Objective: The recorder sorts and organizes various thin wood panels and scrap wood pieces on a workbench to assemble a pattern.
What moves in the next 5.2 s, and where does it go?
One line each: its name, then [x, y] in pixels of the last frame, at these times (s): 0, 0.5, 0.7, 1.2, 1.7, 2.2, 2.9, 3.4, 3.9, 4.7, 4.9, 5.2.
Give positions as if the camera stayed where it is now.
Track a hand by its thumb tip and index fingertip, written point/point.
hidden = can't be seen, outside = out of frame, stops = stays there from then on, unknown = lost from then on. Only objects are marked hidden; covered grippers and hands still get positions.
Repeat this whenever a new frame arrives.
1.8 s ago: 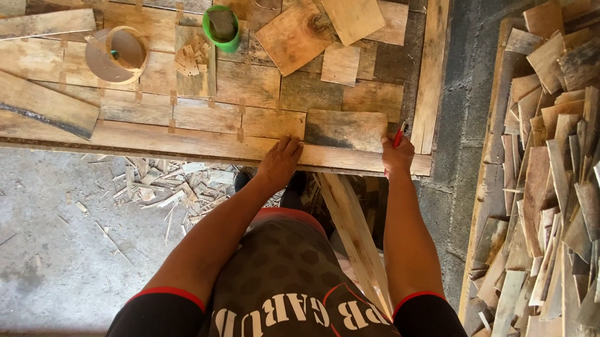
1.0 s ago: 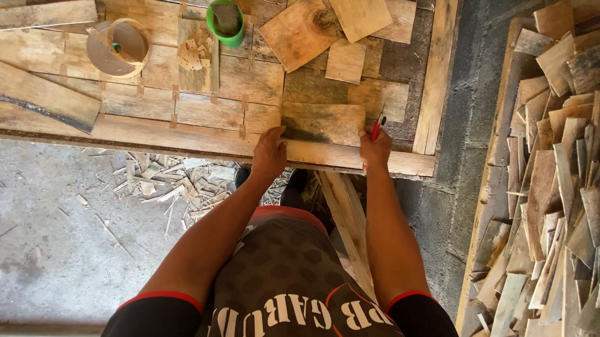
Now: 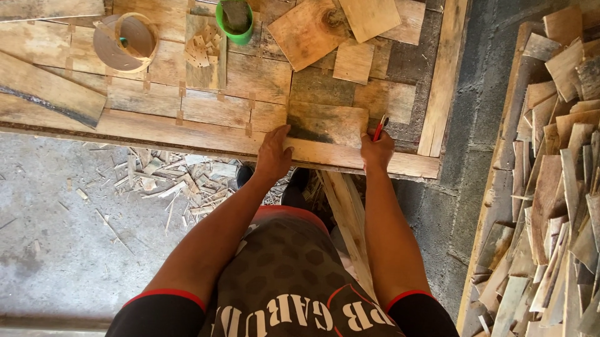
red utility knife: [379, 131] [379, 131] [379, 130] [379, 132] [375, 146] [354, 130] [355, 128] [355, 128] [354, 128] [354, 140] [354, 144] [352, 149]
left hand: [290, 149]/[288, 126] [291, 149]/[288, 125] [291, 149]/[288, 125] [290, 148]/[288, 124] [300, 144]/[304, 127] [331, 144]/[340, 126] [329, 144]/[341, 126] [328, 147]/[343, 127] [331, 153]/[341, 135] stops
right hand: [363, 133]/[367, 133] [363, 131]/[368, 131] [363, 131]/[367, 131] [364, 131]/[368, 133] [371, 140]/[376, 139] [351, 145]/[362, 120] [351, 144]/[362, 120] [352, 145]/[362, 120] [351, 144]/[361, 122] [353, 160]/[360, 137] [354, 164]/[359, 141] [350, 169]/[358, 146]

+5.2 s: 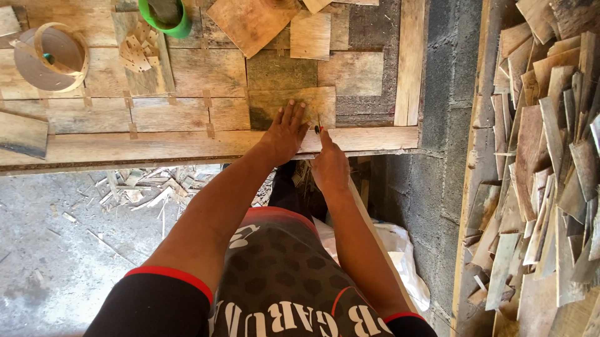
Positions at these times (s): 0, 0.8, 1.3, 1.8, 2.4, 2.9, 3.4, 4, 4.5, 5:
dark-stained thin wood panel: [292, 109] [292, 108] [291, 107] [291, 106] [290, 107] [290, 106] [273, 89] [259, 80] stops
red utility knife: [320, 132] [321, 143] [320, 145] [321, 146] [325, 154] [334, 157] [330, 149] [299, 104] [291, 93] [289, 89]
left hand: [298, 141]/[308, 120] [294, 143]/[312, 126] [293, 142]/[312, 125] [296, 140]/[312, 124] [297, 142]/[311, 123] [289, 123]/[294, 85] [265, 79]/[273, 71] [266, 88]/[269, 68] [267, 102]/[269, 74] [267, 98]/[273, 75]
right hand: [321, 154]/[325, 128] [318, 165]/[327, 138] [320, 168]/[326, 141] [320, 167]/[326, 141] [325, 170]/[330, 144] [331, 172]/[344, 148] [328, 161]/[339, 137] [301, 121]/[302, 92] [294, 110]/[295, 82] [292, 109]/[293, 78]

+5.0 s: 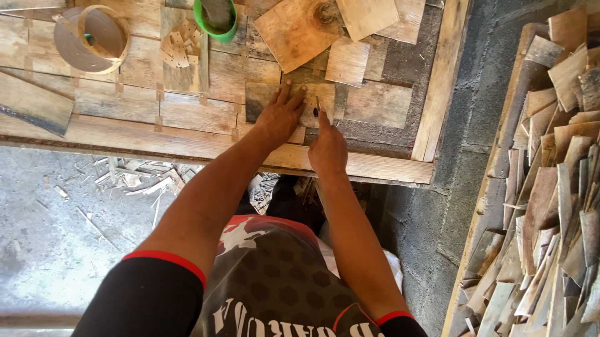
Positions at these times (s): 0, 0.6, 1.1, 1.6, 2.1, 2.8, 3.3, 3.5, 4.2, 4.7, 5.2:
red utility knife: [319, 118] [318, 130] [317, 138] [317, 140] [319, 148] [319, 111] [318, 111] [317, 110] [316, 110] [316, 109] [319, 122]
left hand: [294, 121]/[304, 100] [295, 121]/[304, 100] [307, 126]/[301, 105] stops
right hand: [319, 138]/[325, 109] [319, 149]/[323, 121] [319, 160]/[323, 133] [320, 159]/[322, 134] [319, 168]/[322, 141] [320, 126]/[324, 99] [320, 128]/[323, 100] [320, 128]/[323, 101] [318, 125]/[322, 100] [319, 124]/[321, 99] [321, 141]/[324, 114]

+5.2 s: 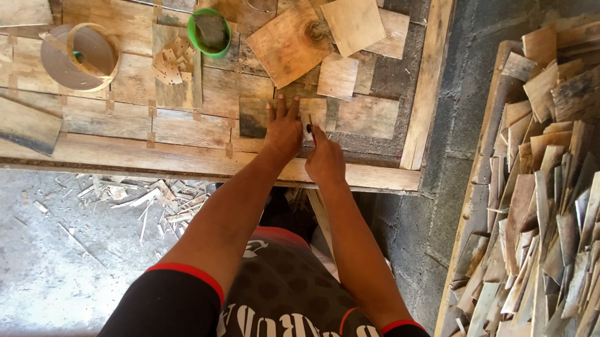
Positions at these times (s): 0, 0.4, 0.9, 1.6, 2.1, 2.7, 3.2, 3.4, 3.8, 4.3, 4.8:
red utility knife: [312, 132] [314, 140] [318, 133] [312, 122] [311, 119] [312, 132] [313, 139] [313, 141] [313, 146] [314, 149] [315, 158]
right hand: [314, 151]/[317, 124] [315, 159]/[317, 132] [317, 149]/[322, 124] [314, 136]/[318, 111] [313, 132]/[316, 108] [314, 149]/[316, 123] [314, 156]/[318, 129] [315, 158]/[317, 131] [315, 163]/[317, 137] [316, 167]/[317, 144] [316, 178]/[317, 155]

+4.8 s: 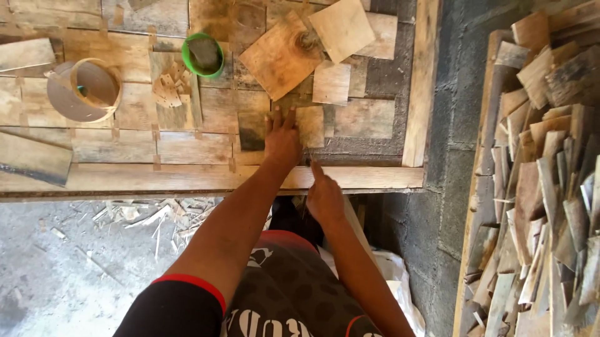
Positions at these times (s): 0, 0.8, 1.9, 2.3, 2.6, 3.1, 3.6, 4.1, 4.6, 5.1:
dark-stained thin wood panel: [281, 128] [280, 126] [280, 140] [266, 138] [260, 145] [235, 134] [233, 126] [302, 150] [304, 135] [328, 140]
red utility knife: [312, 166] [365, 155] [362, 174] stops
small narrow wood offcut: hidden hidden hidden [324, 133] [319, 139] [284, 165] hidden hidden hidden hidden
left hand: [298, 140]/[293, 127] [289, 143]/[287, 126] [242, 141]/[241, 141] [226, 138]/[229, 139] [218, 141]/[222, 140] [189, 142]/[195, 140] [193, 145]/[194, 135] [285, 204]/[288, 188] [268, 146]/[266, 139] [273, 170]/[281, 151]
right hand: [315, 185]/[314, 163] [355, 172]/[365, 141] [306, 136]/[315, 128] [312, 137]/[315, 133] [314, 140]/[315, 135] [291, 162]/[281, 163] [270, 169]/[269, 162] [315, 160]/[317, 138] [333, 145]/[336, 127] [354, 136]/[355, 126]

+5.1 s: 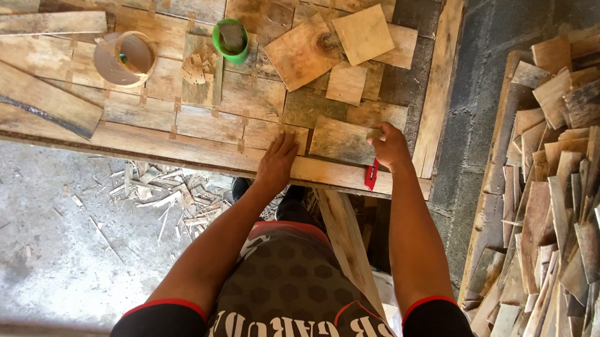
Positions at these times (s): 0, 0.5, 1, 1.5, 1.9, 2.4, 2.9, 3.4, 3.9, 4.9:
red utility knife: [372, 172] [372, 172] [372, 172] [372, 172] [372, 172] [372, 172] [372, 172] [381, 162] [388, 151] [387, 151]
left hand: [286, 161]/[296, 144] [289, 159]/[300, 143] [292, 161]/[307, 146] [293, 161]/[307, 145] [293, 160]/[308, 144] [296, 162]/[308, 144] [299, 167]/[308, 150] [300, 164]/[310, 149] [300, 162]/[310, 149] [297, 159]/[313, 146]
right hand: [369, 139]/[371, 130] [365, 139]/[368, 131] [361, 139]/[367, 128] [358, 144]/[368, 131] [358, 142]/[371, 130] [358, 143]/[368, 131] [362, 145]/[372, 130] [374, 157]/[389, 154] [370, 156]/[379, 158] [367, 157]/[376, 154]

